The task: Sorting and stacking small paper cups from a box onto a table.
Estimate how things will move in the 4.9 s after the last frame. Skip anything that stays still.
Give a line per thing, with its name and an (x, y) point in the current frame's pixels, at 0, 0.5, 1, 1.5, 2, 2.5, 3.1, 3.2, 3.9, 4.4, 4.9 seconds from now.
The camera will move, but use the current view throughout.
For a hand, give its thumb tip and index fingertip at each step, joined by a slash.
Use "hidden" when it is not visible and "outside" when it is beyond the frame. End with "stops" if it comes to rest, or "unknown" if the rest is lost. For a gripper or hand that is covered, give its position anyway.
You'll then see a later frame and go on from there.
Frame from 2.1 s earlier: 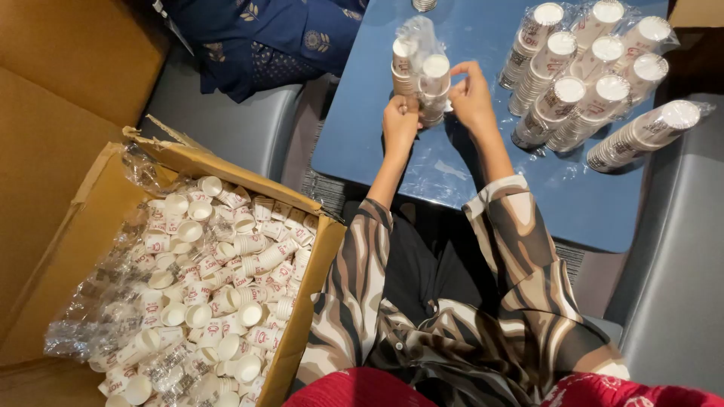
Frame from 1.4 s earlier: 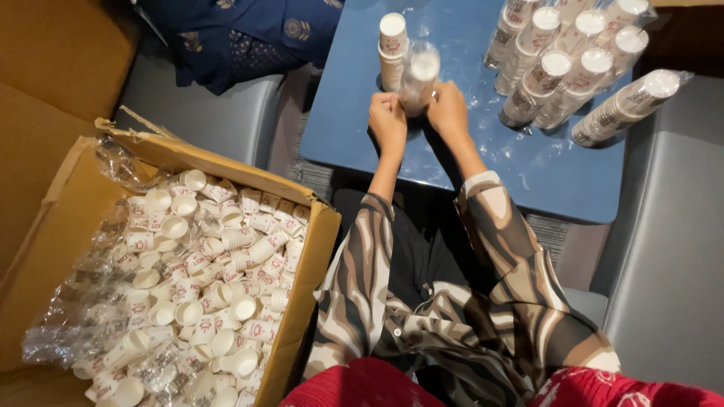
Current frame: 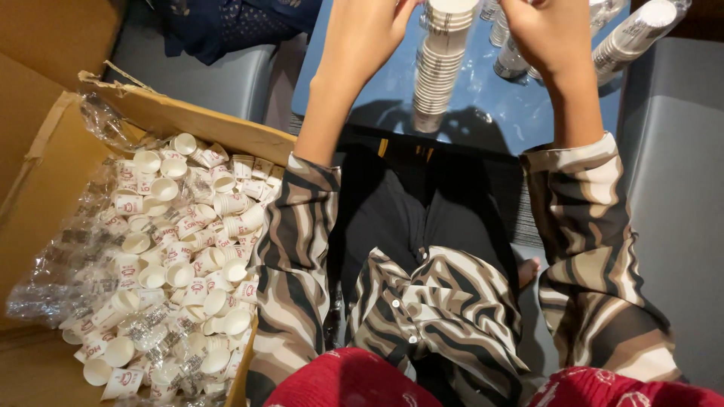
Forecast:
tall stack of paper cups in a clear sleeve: (438, 66) (476, 71) (464, 76) (457, 74) (458, 82) (461, 73) (460, 82) (465, 86) (464, 156) (456, 146) (471, 121)
right hand: (507, 8)/(511, 16) (491, 6)/(489, 2) outside/(498, 1) (496, 12)/(491, 6) (491, 57)/(488, 47) (478, 65)/(489, 38) (459, 81)/(465, 59) (458, 84)/(467, 65) (457, 94)/(467, 76) (467, 70)/(473, 96) (478, 93)/(480, 87)

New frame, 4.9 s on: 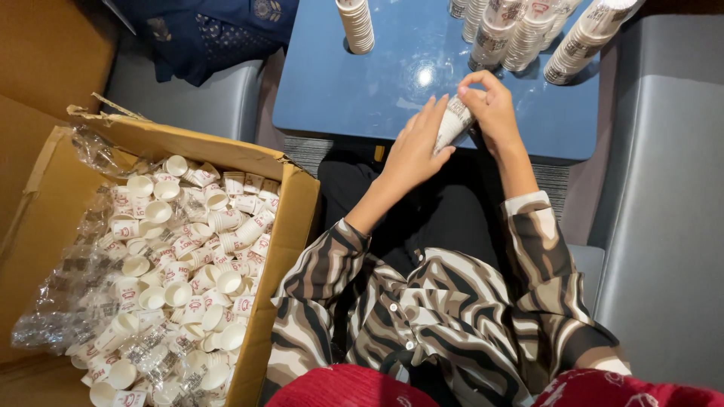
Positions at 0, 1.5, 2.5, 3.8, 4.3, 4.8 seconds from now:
tall stack of paper cups in a clear sleeve: (450, 124) (476, 32) (332, 116) stops
short stack of white paper cups: hidden hidden hidden (33, 263) (20, 247) (96, 209)
left hand: (450, 156)/(447, 98) (476, 55)/(450, 26) (220, 224)/(216, 225) (48, 262)/outside (48, 248)/outside (116, 225)/(74, 209)
right hand: (458, 93)/(460, 87) (473, 117)/(469, 112) (170, 212)/(172, 210) (171, 176)/(173, 171) (152, 176)/(164, 174) (122, 173)/(126, 201)

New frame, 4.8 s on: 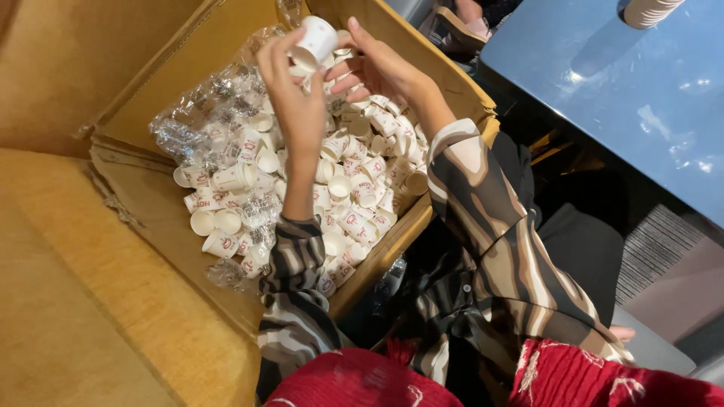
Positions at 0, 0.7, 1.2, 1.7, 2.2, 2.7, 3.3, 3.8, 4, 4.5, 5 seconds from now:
short stack of white paper cups: (313, 43) (357, 76) (354, 72) (363, 63) (359, 75) (362, 58) (353, 71) (352, 69) (360, 58) (359, 70) (361, 72)
left hand: (317, 69)/(300, 32) (372, 112)/(370, 98) (374, 155)/(370, 154) (329, 96)/(334, 101) (355, 92)/(358, 90) (356, 147)/(356, 144) (300, 74)/(293, 75) (334, 79)/(337, 68) (364, 132)/(360, 125) (377, 155)/(370, 155) (375, 156)/(371, 155)
right hand: (355, 20)/(328, 51) (358, 95)/(355, 63) (357, 92)/(362, 64) (363, 79)/(367, 50) (356, 96)/(359, 68) (356, 79)/(365, 53) (352, 89)/(356, 57) (349, 93)/(351, 61) (357, 77)/(369, 51) (359, 87)/(368, 61) (363, 93)/(371, 64)

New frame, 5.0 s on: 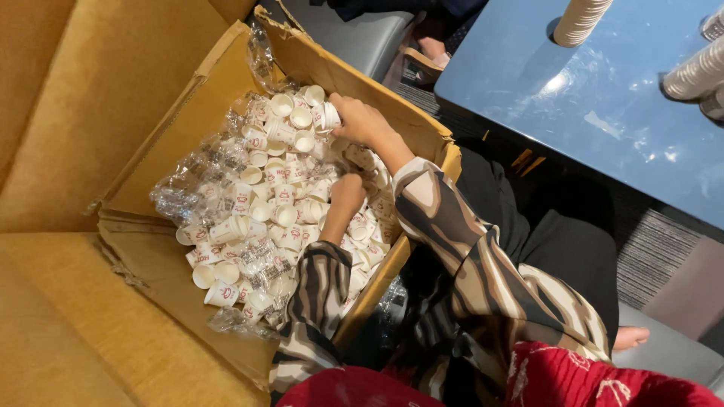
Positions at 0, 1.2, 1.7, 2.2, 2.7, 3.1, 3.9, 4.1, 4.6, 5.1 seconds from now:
short stack of white paper cups: (329, 116) (329, 114) (330, 120) (333, 124) (332, 137) (330, 138) (338, 132) (336, 116) (332, 120) (330, 119)
left hand: (361, 188)/(357, 187) (358, 179)/(352, 181) (375, 185)/(360, 187) (340, 159)/(337, 158) (315, 136)/(317, 133) (317, 140)/(324, 134) (326, 139)/(331, 129) (355, 169)/(353, 161) (379, 182)/(381, 170) (305, 144)/(299, 127)
right hand: (334, 134)/(337, 108) (335, 133)/(338, 109) (337, 142)/(335, 117) (343, 137)/(335, 110) (338, 149)/(329, 131) (341, 152)/(333, 131) (340, 150)/(336, 135) (337, 125)/(336, 110) stops

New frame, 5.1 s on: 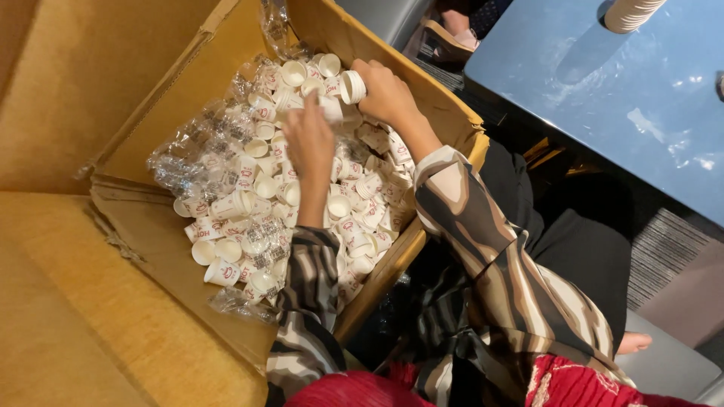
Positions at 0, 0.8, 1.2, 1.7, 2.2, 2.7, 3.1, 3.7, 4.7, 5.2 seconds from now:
short stack of white paper cups: (352, 87) (352, 97) (348, 104) (353, 80) (350, 86) (355, 90) (352, 69) (351, 72) (355, 62) (354, 63)
left hand: (321, 112)/(316, 92) (344, 102)/(336, 82) (331, 101)/(342, 96) (381, 169)/(376, 170) (387, 162)/(384, 158) (342, 103)/(344, 99) (391, 162)/(384, 155) (348, 124)/(354, 128) (407, 151)/(401, 139) (398, 139)/(392, 130)
right hand: (358, 96)/(358, 79) (350, 109)/(346, 87) (354, 120)/(351, 97) (358, 96)/(360, 73) (359, 99)/(363, 77) (354, 105)/(361, 79) (350, 90)/(361, 63) (354, 94)/(363, 66) (351, 77)/(363, 54) (357, 83)/(367, 57)

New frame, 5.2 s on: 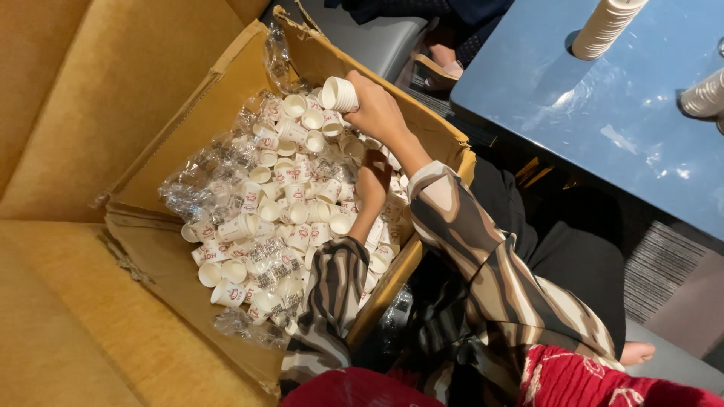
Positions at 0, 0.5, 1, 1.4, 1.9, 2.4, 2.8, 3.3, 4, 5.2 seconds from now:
short stack of white paper cups: (339, 95) (340, 97) (336, 109) (333, 112) (336, 115) (340, 112) (335, 108) (329, 116) (329, 91) (330, 97)
crumpled clear plastic wrap: (204, 176) (204, 176) (204, 176) (204, 176) (204, 176) (204, 176) (204, 176) (204, 176) (150, 212) (198, 205)
few nested white paper cups: hidden hidden hidden hidden hidden (325, 187) (304, 124) (310, 109) hidden hidden
left hand: (386, 161)/(380, 153) (339, 137)/(339, 138) (315, 117)/(315, 117) (298, 121)/(302, 115) (350, 173)/(346, 170) (353, 176)/(346, 172) (318, 123)/(311, 111) (325, 120)/(302, 92) (174, 196)/(178, 200) (262, 173)/(232, 179)
right hand: (343, 112)/(350, 89) (344, 112)/(352, 91) (343, 131)/(348, 105) (336, 135)/(340, 109) (344, 133)/(344, 105) (349, 129)/(352, 106) (345, 126)/(348, 104) (334, 141)/(327, 113) (335, 117)/(340, 90) (339, 120)/(344, 98)

